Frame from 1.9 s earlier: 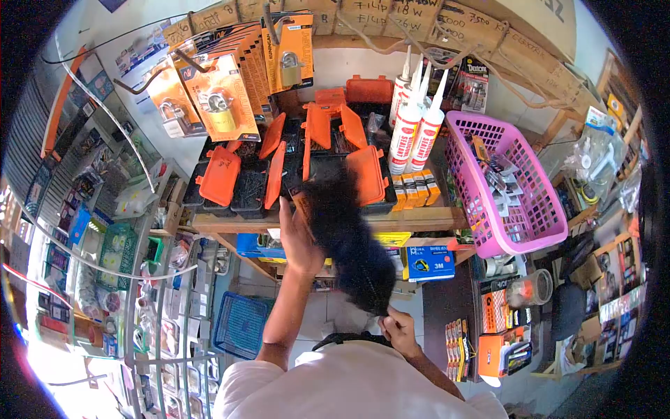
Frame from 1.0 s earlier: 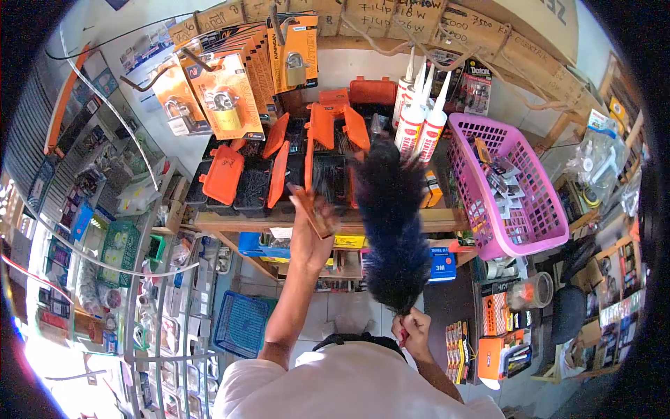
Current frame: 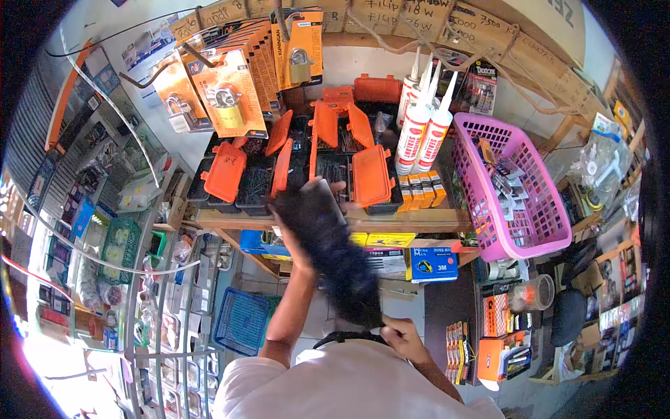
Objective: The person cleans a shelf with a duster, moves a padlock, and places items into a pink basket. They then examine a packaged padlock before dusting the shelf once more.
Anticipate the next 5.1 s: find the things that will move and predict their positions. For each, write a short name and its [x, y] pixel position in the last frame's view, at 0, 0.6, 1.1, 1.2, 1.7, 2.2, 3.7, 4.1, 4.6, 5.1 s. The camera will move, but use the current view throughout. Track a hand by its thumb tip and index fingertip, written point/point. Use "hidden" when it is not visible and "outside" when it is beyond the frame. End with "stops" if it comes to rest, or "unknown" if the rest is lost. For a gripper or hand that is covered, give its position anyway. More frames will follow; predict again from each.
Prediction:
black feather duster: [335, 255] [348, 243] [350, 250] [436, 217] [450, 196] stops
orange packaged brass padlock: [319, 199] [296, 202] [302, 207] [307, 208] [310, 216] [294, 227] [289, 65] [293, 87] [306, 52] [306, 52]
left hand: [283, 194]/[326, 177] [257, 198]/[306, 170] [270, 196]/[304, 173] [273, 196]/[301, 171] [284, 203]/[299, 180] [279, 211]/[278, 189] [374, 147]/[367, 125] [351, 166]/[347, 138] [347, 154]/[324, 108] [408, 207]/[412, 155]
right hand: [384, 327]/[382, 326] [385, 325]/[382, 314] [406, 318]/[404, 308] [430, 305]/[426, 295] [454, 247]/[463, 226] [452, 247]/[471, 220] [320, 82]/[305, 73] [317, 107]/[309, 104] [325, 81]/[344, 76] [492, 150]/[497, 161]

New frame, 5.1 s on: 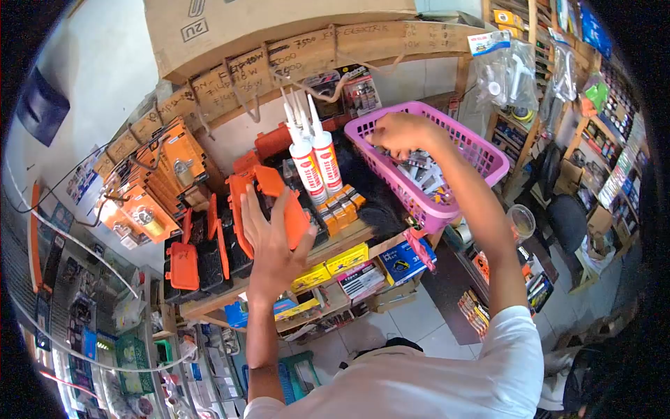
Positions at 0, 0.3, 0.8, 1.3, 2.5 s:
black feather duster: [370, 197] [370, 197] [370, 197] [370, 197] [381, 235]
orange packaged brass padlock: [387, 140] [387, 140] [398, 136] [366, 231] [285, 263]
left hand: [309, 232]/[287, 193] [341, 251]/[324, 206] [355, 263]/[344, 219] [357, 240]/[368, 218] [261, 260]/[289, 245]
right hand: [370, 142]/[385, 147] [393, 149]/[399, 144] [406, 134]/[412, 126] [393, 254]/[391, 243] [397, 310]/[395, 320]

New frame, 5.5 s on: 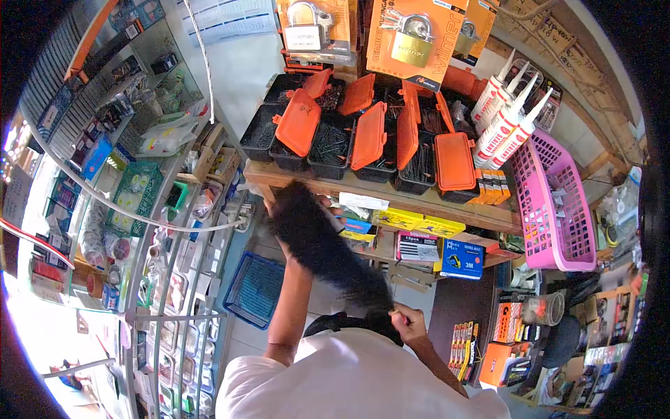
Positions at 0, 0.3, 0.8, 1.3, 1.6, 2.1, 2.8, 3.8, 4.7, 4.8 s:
black feather duster: [330, 253] [353, 237] [333, 256] [350, 248] [341, 255] [510, 241] [513, 199] hidden [518, 185] [518, 185]
orange packaged brass padlock: hidden [302, 221] [324, 208] [303, 201] [328, 200] [328, 217] [354, 229] [549, 45] [469, 24] [469, 24]
left hand: [279, 205]/[305, 187] [261, 205]/[306, 180] [272, 202]/[322, 188] [269, 196]/[320, 181] [284, 199]/[333, 184] [291, 196]/[333, 184] [338, 207]/[349, 203] [481, 187]/[477, 74] [518, 145]/[513, 80] [519, 155]/[518, 87]
right hand: [390, 316]/[390, 313] [388, 316]/[388, 314] [389, 318]/[389, 315] [393, 315]/[393, 318] [388, 317]/[385, 321] [460, 312]/[449, 312] [518, 235]/[522, 227] [570, 97]/[541, 101] [479, 108]/[472, 97] [496, 155]/[492, 137]

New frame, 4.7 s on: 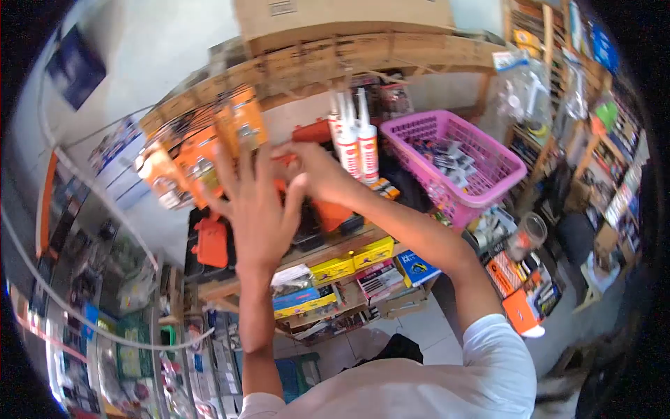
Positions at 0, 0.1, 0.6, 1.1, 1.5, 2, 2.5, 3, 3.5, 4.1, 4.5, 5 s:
black feather duster: [406, 189] [406, 189] [406, 189] [406, 189] [406, 189] [406, 189] [406, 189] [406, 189] [406, 189] [406, 189] [402, 178] [406, 209]
dark blue packaged brass padlock: hidden hidden hidden hidden hidden hidden hidden [407, 148] [452, 124] [422, 191] [387, 209] [332, 251]
left hand: [300, 179]/[267, 145] [305, 184]/[272, 147] [408, 219]/[394, 171] [465, 221]/[463, 190] [466, 220]/[464, 190] [470, 217]/[466, 186] [465, 220]/[463, 188] [466, 218]/[464, 188] [460, 188]/[448, 164] [405, 185]/[426, 178] [355, 187]/[390, 181] [296, 235]/[339, 225]
right hand: [274, 175]/[277, 166] [304, 193]/[307, 179] [437, 145]/[445, 149] [445, 159]/[452, 157] [407, 148]/[412, 147] [421, 146]/[423, 152] [423, 134]/[424, 130] [412, 144]/[414, 148] [459, 116]/[462, 127] [502, 241]/[485, 236] [440, 223]/[418, 236] [412, 281]/[408, 275]

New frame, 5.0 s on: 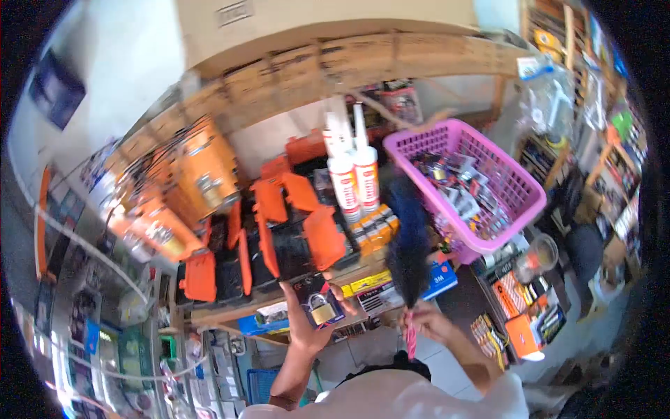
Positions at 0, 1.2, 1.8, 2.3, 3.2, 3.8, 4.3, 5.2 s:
black feather duster: [408, 241] [294, 341] [278, 363] [273, 362] [275, 355] [276, 348] stops
dark blue packaged brass padlock: [318, 304] hidden [232, 329] hidden hidden [225, 333] [240, 320] [237, 321]
left hand: [279, 285]/[327, 275] [213, 328]/[239, 306] [211, 329]/[239, 316] [217, 327]/[241, 316] [225, 330]/[250, 317] [211, 330]/[227, 314] [211, 336]/[234, 308] [213, 336]/[235, 310]
right hand: [409, 321]/[405, 314] [364, 378]/[349, 365] [350, 384]/[341, 377] [345, 385]/[360, 390] [344, 379]/[358, 385] [347, 377]/[363, 384] [345, 376]/[337, 366] [353, 375]/[335, 365]

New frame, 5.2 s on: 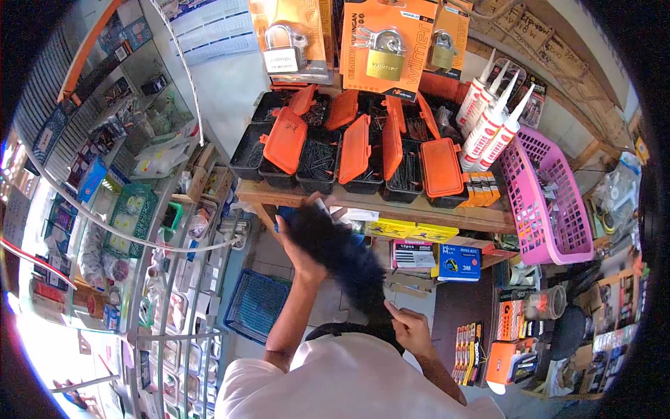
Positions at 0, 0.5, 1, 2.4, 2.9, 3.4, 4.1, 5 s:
black feather duster: [340, 257] [338, 273] [334, 274] [334, 272] [526, 213] [508, 187] [553, 234] [553, 234]
dark blue packaged brass padlock: [319, 209] [328, 216] [338, 224] [335, 225] [326, 233] [358, 241] [438, 209] [564, 121]
left hand: [278, 215]/[321, 195] [280, 220]/[325, 195] [281, 214]/[331, 195] [281, 221]/[330, 205] [294, 217]/[326, 200] [328, 218]/[361, 208] [440, 220]/[422, 163] [557, 157]/[546, 73]
right hand: [396, 320]/[388, 302] [394, 328]/[401, 337] [388, 325]/[401, 333] [385, 321]/[396, 331] [482, 281]/[474, 293] [507, 227]/[512, 208] [435, 253]/[442, 225] [579, 138]/[560, 139]

